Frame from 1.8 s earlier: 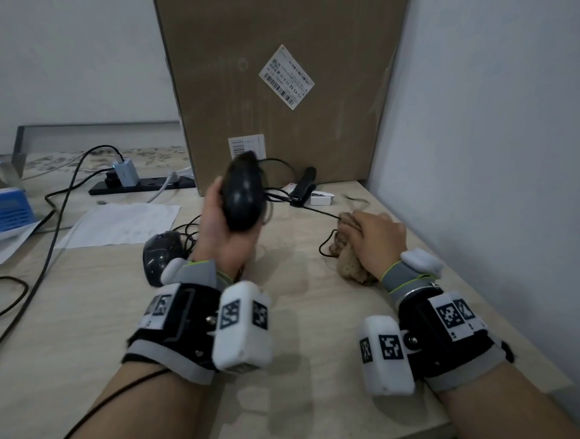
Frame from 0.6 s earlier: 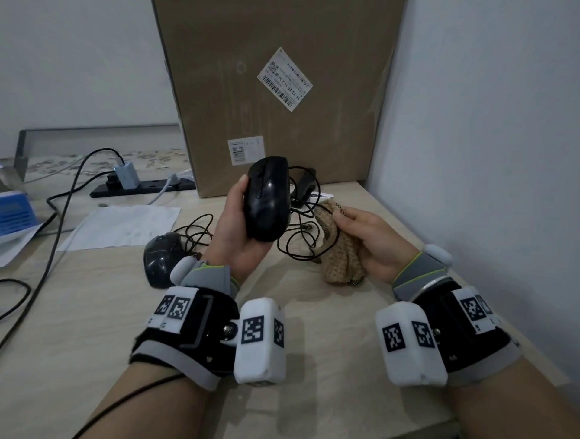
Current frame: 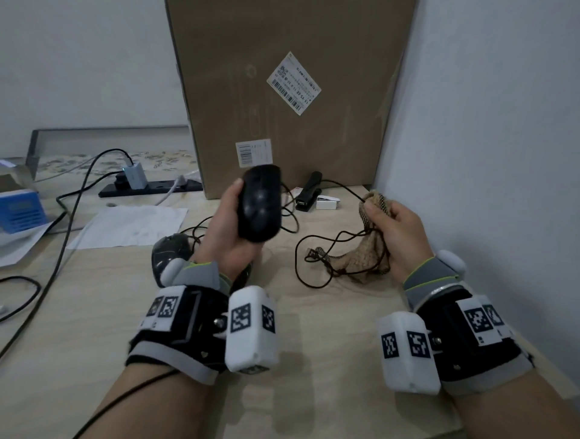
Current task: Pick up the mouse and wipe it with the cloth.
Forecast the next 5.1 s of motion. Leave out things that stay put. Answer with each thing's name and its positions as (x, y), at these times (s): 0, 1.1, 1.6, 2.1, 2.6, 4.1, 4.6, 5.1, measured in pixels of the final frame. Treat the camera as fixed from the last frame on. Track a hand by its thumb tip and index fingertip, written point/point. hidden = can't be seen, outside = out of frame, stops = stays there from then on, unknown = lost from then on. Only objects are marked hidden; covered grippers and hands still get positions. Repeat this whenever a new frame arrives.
plain black wired mouse: (260, 203) (237, 182) (228, 186) (290, 202) (217, 172) (294, 228) (292, 218) (212, 186)
brown woven cloth: (367, 251) (366, 257) (378, 245) (327, 251) (362, 254) (344, 247) (337, 251) (371, 257)
left hand: (247, 177)/(267, 178) (224, 165)/(242, 162) (216, 170)/(230, 170) (275, 179)/(305, 181) (207, 155)/(224, 150) (290, 200)/(318, 209) (285, 193)/(310, 200) (206, 173)/(217, 171)
right hand: (365, 203)/(362, 205) (374, 220)/(380, 223) (369, 211)/(371, 207) (324, 238)/(322, 207) (378, 224)/(387, 226) (341, 223)/(331, 209) (329, 233)/(330, 225) (374, 222)/(374, 217)

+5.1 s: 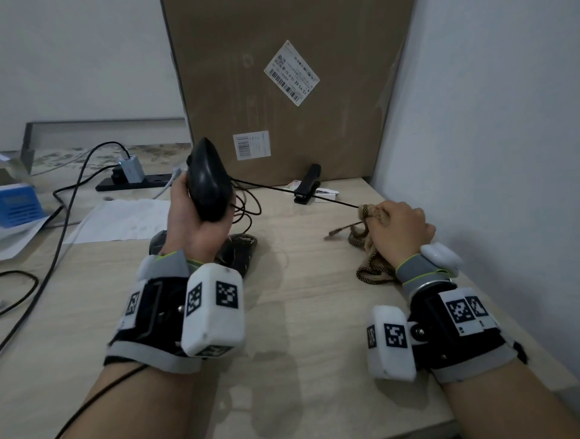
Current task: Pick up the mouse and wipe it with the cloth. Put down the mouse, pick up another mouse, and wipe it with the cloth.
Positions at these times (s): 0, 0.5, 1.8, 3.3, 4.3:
plain black wired mouse: (208, 179) (297, 217) (257, 198) (267, 192) (342, 218)
brown woven cloth: (370, 250) (349, 237) (368, 248) (356, 249) (394, 245)
left hand: (203, 166)/(214, 164) (288, 189)/(308, 197) (244, 175)/(261, 178) (260, 172)/(281, 176) (336, 192)/(345, 204)
right hand: (374, 215)/(373, 210) (352, 210)/(354, 218) (380, 210)/(381, 213) (362, 219)/(361, 216) (424, 208)/(423, 230)

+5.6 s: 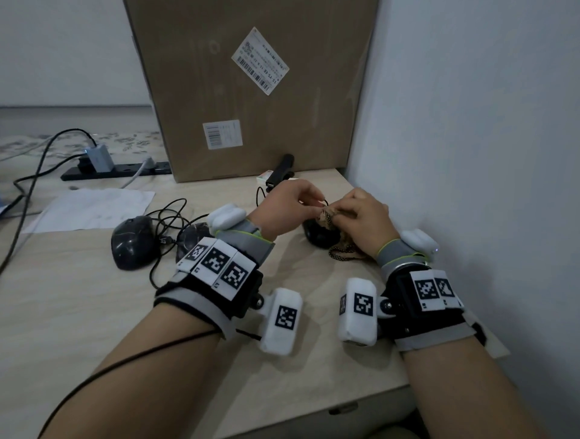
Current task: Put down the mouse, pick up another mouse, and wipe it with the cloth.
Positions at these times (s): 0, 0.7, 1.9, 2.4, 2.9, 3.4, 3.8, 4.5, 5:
brown woven cloth: (339, 235) (326, 232) (330, 213) (314, 216) (326, 217) (335, 216) (318, 225) (328, 226) (312, 217)
left hand: (319, 210)/(321, 201) (306, 217)/(302, 226) (288, 206)/(299, 208) (290, 203)/(297, 209) (288, 201)/(302, 200) (285, 203)/(296, 205) (291, 202)/(297, 207) (289, 206)/(294, 213) (289, 208)/(293, 211)
right hand: (331, 216)/(323, 209) (317, 217)/(309, 213) (344, 205)/(329, 179) (324, 213)/(298, 193) (332, 213)/(314, 189) (332, 194)/(334, 170) (315, 210)/(301, 188) (327, 204)/(310, 183) (318, 215)/(295, 199)

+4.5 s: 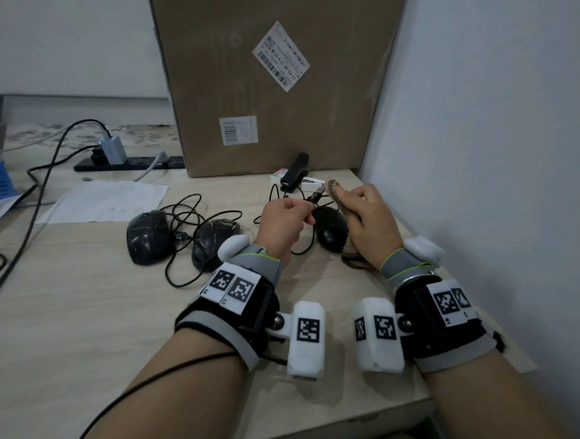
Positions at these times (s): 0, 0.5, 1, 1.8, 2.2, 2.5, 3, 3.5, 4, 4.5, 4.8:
brown woven cloth: (347, 228) (331, 218) (346, 220) (331, 215) (336, 209) (363, 228) (369, 231) (340, 243) (373, 237) (359, 221) (312, 253)
left hand: (308, 206)/(314, 214) (308, 208)/(313, 212) (315, 212)/(318, 212) (313, 204)/(318, 215) (310, 206)/(316, 214) (311, 205)/(317, 216) (319, 215)/(319, 227) (317, 221)/(320, 229) (335, 223)/(343, 231) (283, 198)/(291, 194) (220, 222)/(223, 230)
right hand: (347, 206)/(331, 184) (338, 216)/(314, 199) (342, 211)/(332, 190) (332, 213)/(318, 200) (343, 216)/(325, 203) (369, 202)/(360, 179) (378, 201)/(376, 173) (346, 234)/(329, 233) (389, 206)/(380, 183) (355, 193)/(361, 167) (278, 211)/(270, 200)

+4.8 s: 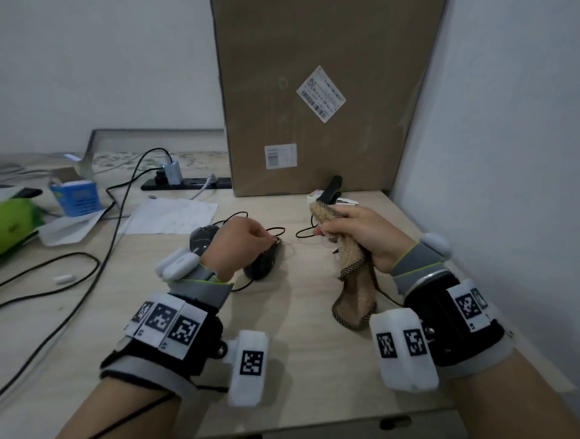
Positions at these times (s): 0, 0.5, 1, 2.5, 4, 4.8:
brown woven cloth: (352, 267) (337, 269) (340, 264) (321, 272) (320, 266) (317, 259)
black mouse with light line pattern: (262, 260) (267, 254) (286, 229) (293, 231) (287, 235) (290, 235)
left hand: (270, 237)/(272, 244) (284, 255)/(256, 233) (293, 228)/(269, 218) (288, 227)/(297, 227) (277, 221)/(303, 222) (283, 221)/(301, 219)
right hand: (322, 229)/(315, 220) (316, 232)/(310, 219) (323, 228)/(318, 213) (307, 255)/(285, 233) (316, 244)/(293, 227) (316, 239)/(295, 219)

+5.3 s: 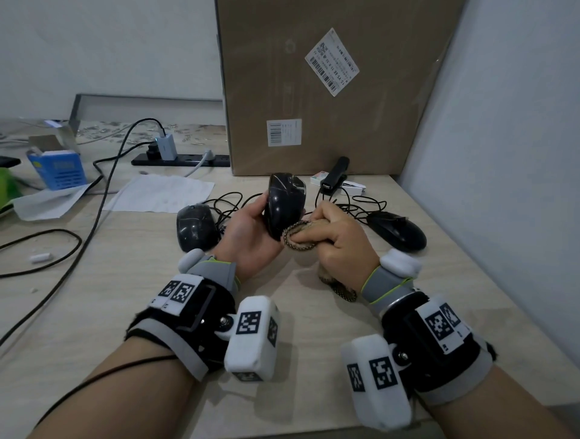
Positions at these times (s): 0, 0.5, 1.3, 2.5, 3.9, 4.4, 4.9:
brown woven cloth: (313, 249) (307, 241) (327, 238) (334, 240) (335, 241) (335, 243) (340, 249)
black mouse with light line pattern: (285, 206) (296, 215) (286, 216) (294, 226) (298, 229) stops
left hand: (270, 195)/(297, 195) (278, 199)/(308, 199) (285, 197)/(301, 203) (293, 208)/(311, 212) stops
right hand: (318, 237)/(290, 231) (318, 235)/(286, 220) (334, 223)/(306, 200) (338, 219)/(316, 196) (338, 223)/(318, 199) (338, 218)/(321, 201) (342, 219)/(323, 199)

